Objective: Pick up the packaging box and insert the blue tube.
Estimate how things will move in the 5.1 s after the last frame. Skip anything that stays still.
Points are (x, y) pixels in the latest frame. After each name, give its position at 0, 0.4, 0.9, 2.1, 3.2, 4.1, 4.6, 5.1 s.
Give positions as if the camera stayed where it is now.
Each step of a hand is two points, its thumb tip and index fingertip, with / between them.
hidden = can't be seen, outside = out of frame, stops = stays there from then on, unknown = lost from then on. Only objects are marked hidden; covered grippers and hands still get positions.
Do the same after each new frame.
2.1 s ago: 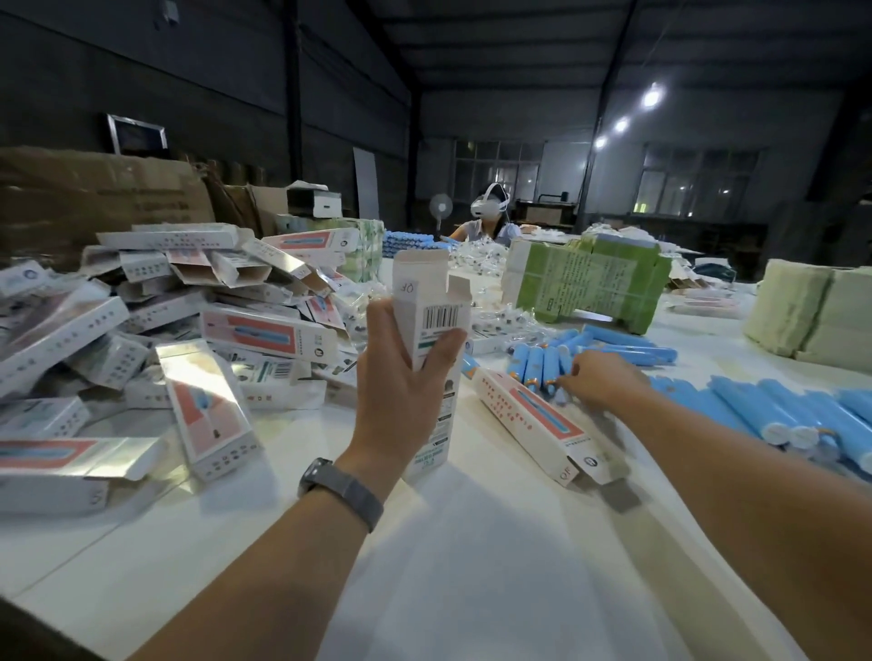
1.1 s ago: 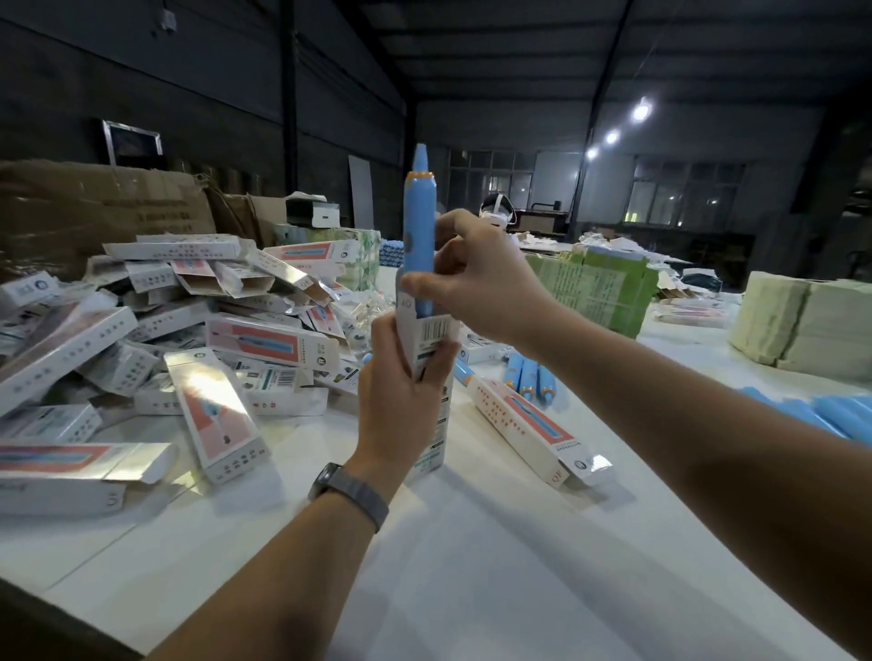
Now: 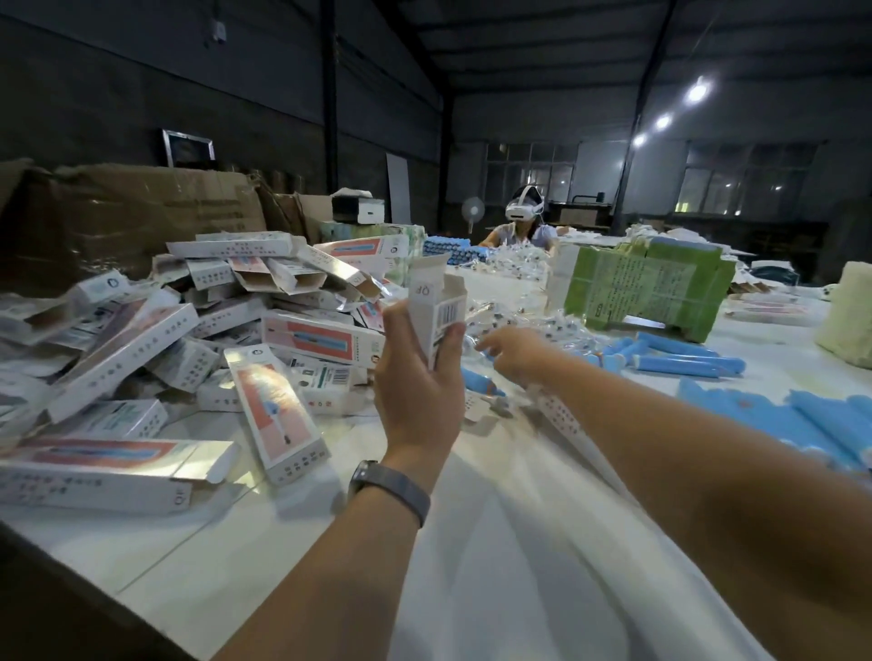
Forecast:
white packaging box: (433, 348) (434, 344) (462, 349) (482, 384) (483, 400) stops
small clear plastic packet: hidden (478, 326) (498, 255) hidden hidden hidden hidden hidden
left hand: (453, 319)/(417, 309) (456, 321)/(422, 308) (489, 325)/(455, 314) (463, 315)/(473, 302) (457, 311)/(465, 294) (459, 314)/(471, 324) (459, 319)/(471, 322) (458, 320)/(463, 290)
right hand: (505, 364)/(477, 349) (485, 339)/(478, 349) (493, 265)/(494, 238) (477, 291)/(506, 287) (471, 305)/(478, 311) (473, 306)/(467, 308) (465, 296)/(464, 302) (476, 302)/(479, 308)

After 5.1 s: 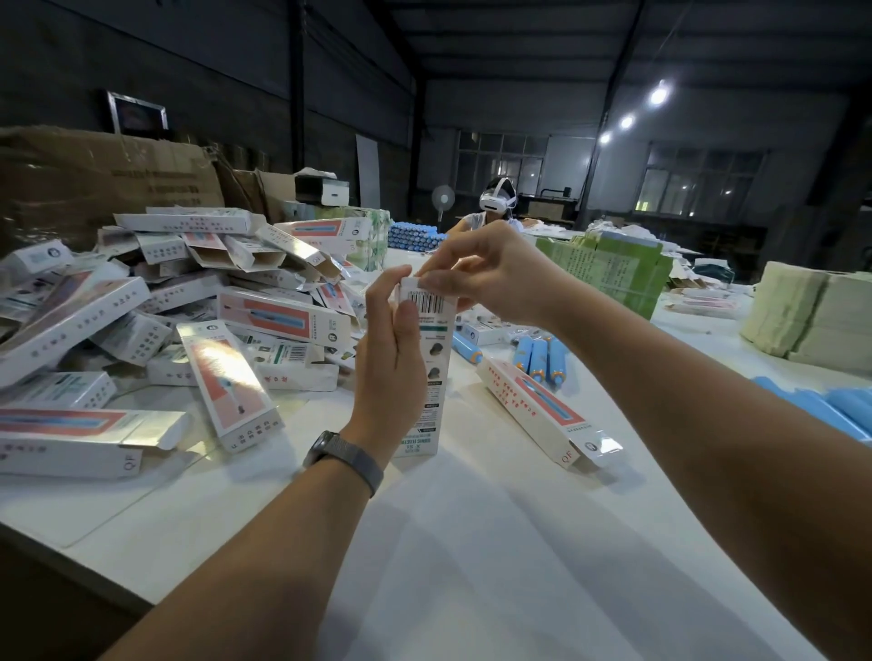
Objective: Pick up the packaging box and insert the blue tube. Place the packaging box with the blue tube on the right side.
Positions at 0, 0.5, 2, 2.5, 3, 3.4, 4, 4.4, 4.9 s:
white packaging box: (428, 368) (429, 369) outside outside hidden hidden hidden hidden hidden
white packaging box: (228, 384) (228, 384) hidden hidden hidden (224, 365) (444, 294) (508, 336) (459, 343)
left hand: (405, 297)/(411, 269) (405, 294)/(415, 288) unknown
right hand: (423, 281)/(424, 286) (436, 278)/(431, 283) outside outside (698, 353)/(701, 380) (394, 374)/(395, 389) (464, 357)/(459, 282) (470, 332)/(494, 303) (532, 370)/(518, 359)

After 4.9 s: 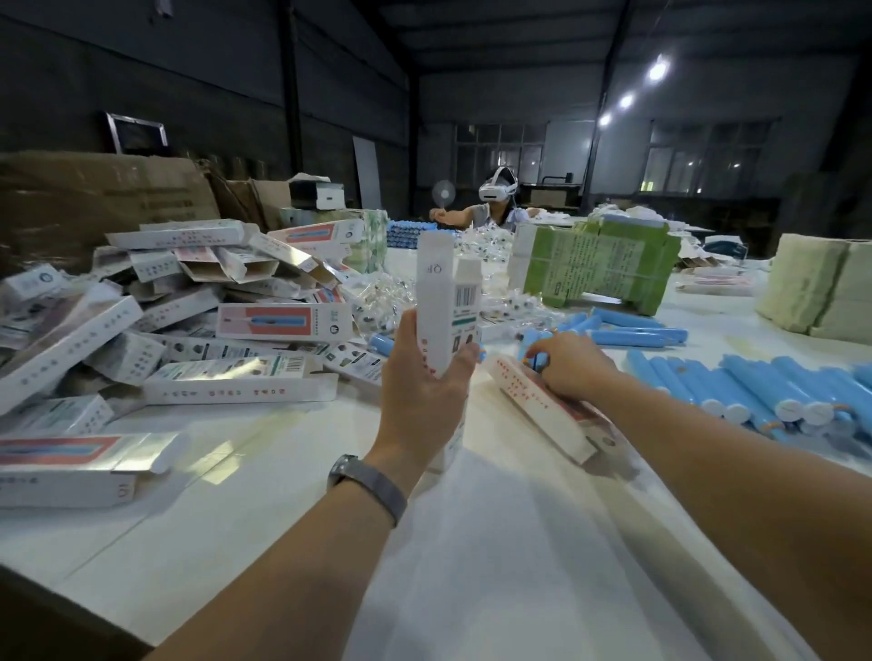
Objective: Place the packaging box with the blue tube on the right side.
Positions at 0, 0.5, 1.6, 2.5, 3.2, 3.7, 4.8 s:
white packaging box: (447, 348) (443, 352) (437, 336) (393, 328) (365, 328) (373, 323) (404, 340)
blue tube: (545, 354) (543, 359) (510, 176) hidden hidden hidden hidden
small clear plastic packet: hidden hidden hidden hidden (439, 325) (418, 266) hidden
left hand: (470, 339)/(445, 315) (463, 325)/(450, 310) (443, 325)/(422, 321) (413, 313)/(391, 306) (378, 314)/(352, 306) (387, 312)/(362, 305) (400, 320)/(403, 323)
right hand: (538, 365)/(523, 354) (538, 358)/(535, 354) (557, 95)/(578, 56) (391, 268)/(398, 282) (435, 351)/(434, 354) (414, 232)/(411, 233) (407, 274)/(404, 261)

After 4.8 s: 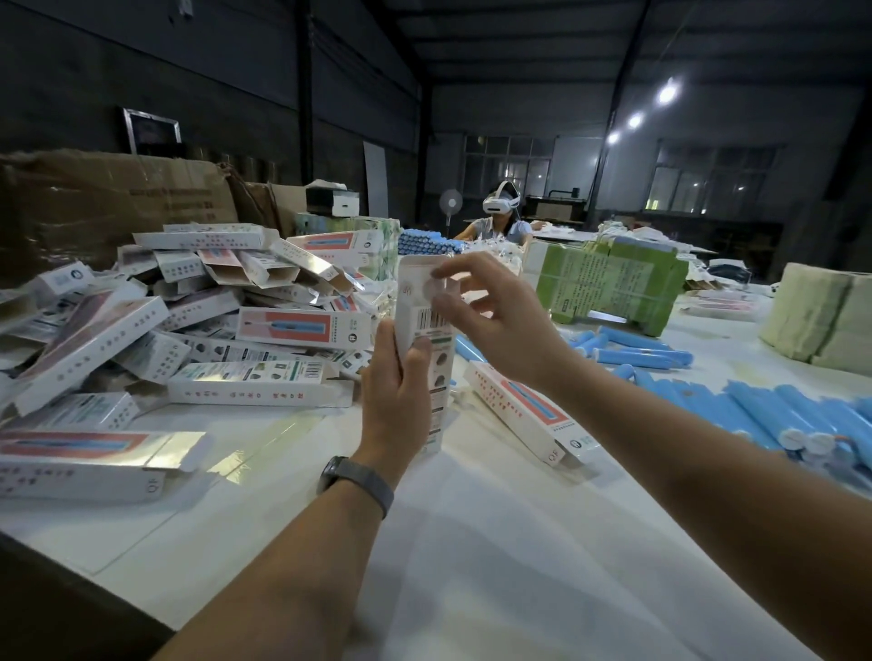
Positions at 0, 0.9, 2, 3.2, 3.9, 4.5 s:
white packaging box: (428, 354) (437, 374) (435, 386) stops
left hand: (425, 335)/(426, 337) (417, 314)/(425, 296) (408, 314)/(402, 278) (409, 309)/(412, 285) (404, 317)/(411, 286) (406, 310)/(420, 301)
right hand: (435, 291)/(432, 279) (434, 297)/(447, 289) (439, 305)/(438, 298) (421, 300)/(421, 308) (420, 293)/(421, 302) (423, 310)/(442, 305)

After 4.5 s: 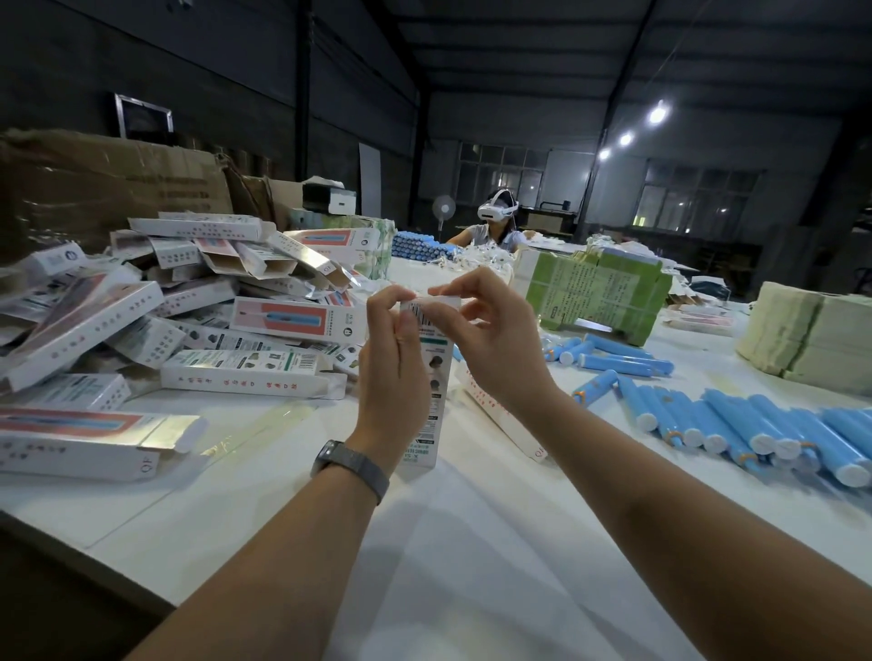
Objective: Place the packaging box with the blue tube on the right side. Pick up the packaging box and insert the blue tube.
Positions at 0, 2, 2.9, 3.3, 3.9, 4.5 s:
white packaging box: (253, 373) (253, 373) (253, 373) (242, 371) (407, 323) (472, 363)

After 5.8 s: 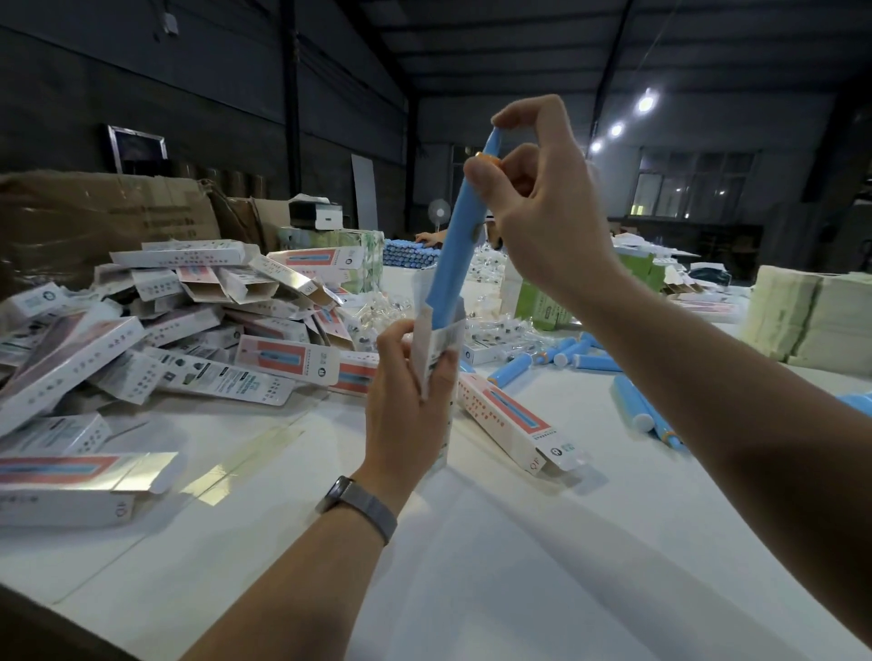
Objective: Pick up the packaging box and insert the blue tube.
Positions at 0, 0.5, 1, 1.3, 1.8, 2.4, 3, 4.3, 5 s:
white packaging box: (436, 368) (409, 366) (386, 350) (392, 350) (395, 344) (402, 354) (404, 346) (416, 376) (420, 388)
blue tube: (462, 234) (396, 302) hidden hidden hidden hidden hidden hidden hidden
small clear plastic packet: hidden hidden hidden hidden (468, 231) (412, 283) hidden hidden hidden
left hand: (453, 347)/(425, 326) (414, 334)/(396, 329) (398, 334)/(387, 322) (401, 335)/(387, 320) (405, 332)/(395, 319) (405, 334)/(395, 324) (403, 335)/(395, 325) (403, 319)/(401, 303) (406, 323)/(391, 298)
right hand: (470, 160)/(495, 129) (386, 251)/(396, 282) (425, 288)/(418, 282) (397, 357)/(401, 364) (474, 208)/(454, 234) (403, 286)/(405, 255) (402, 295)/(396, 287) (411, 312)/(428, 314) (405, 313)/(409, 318)

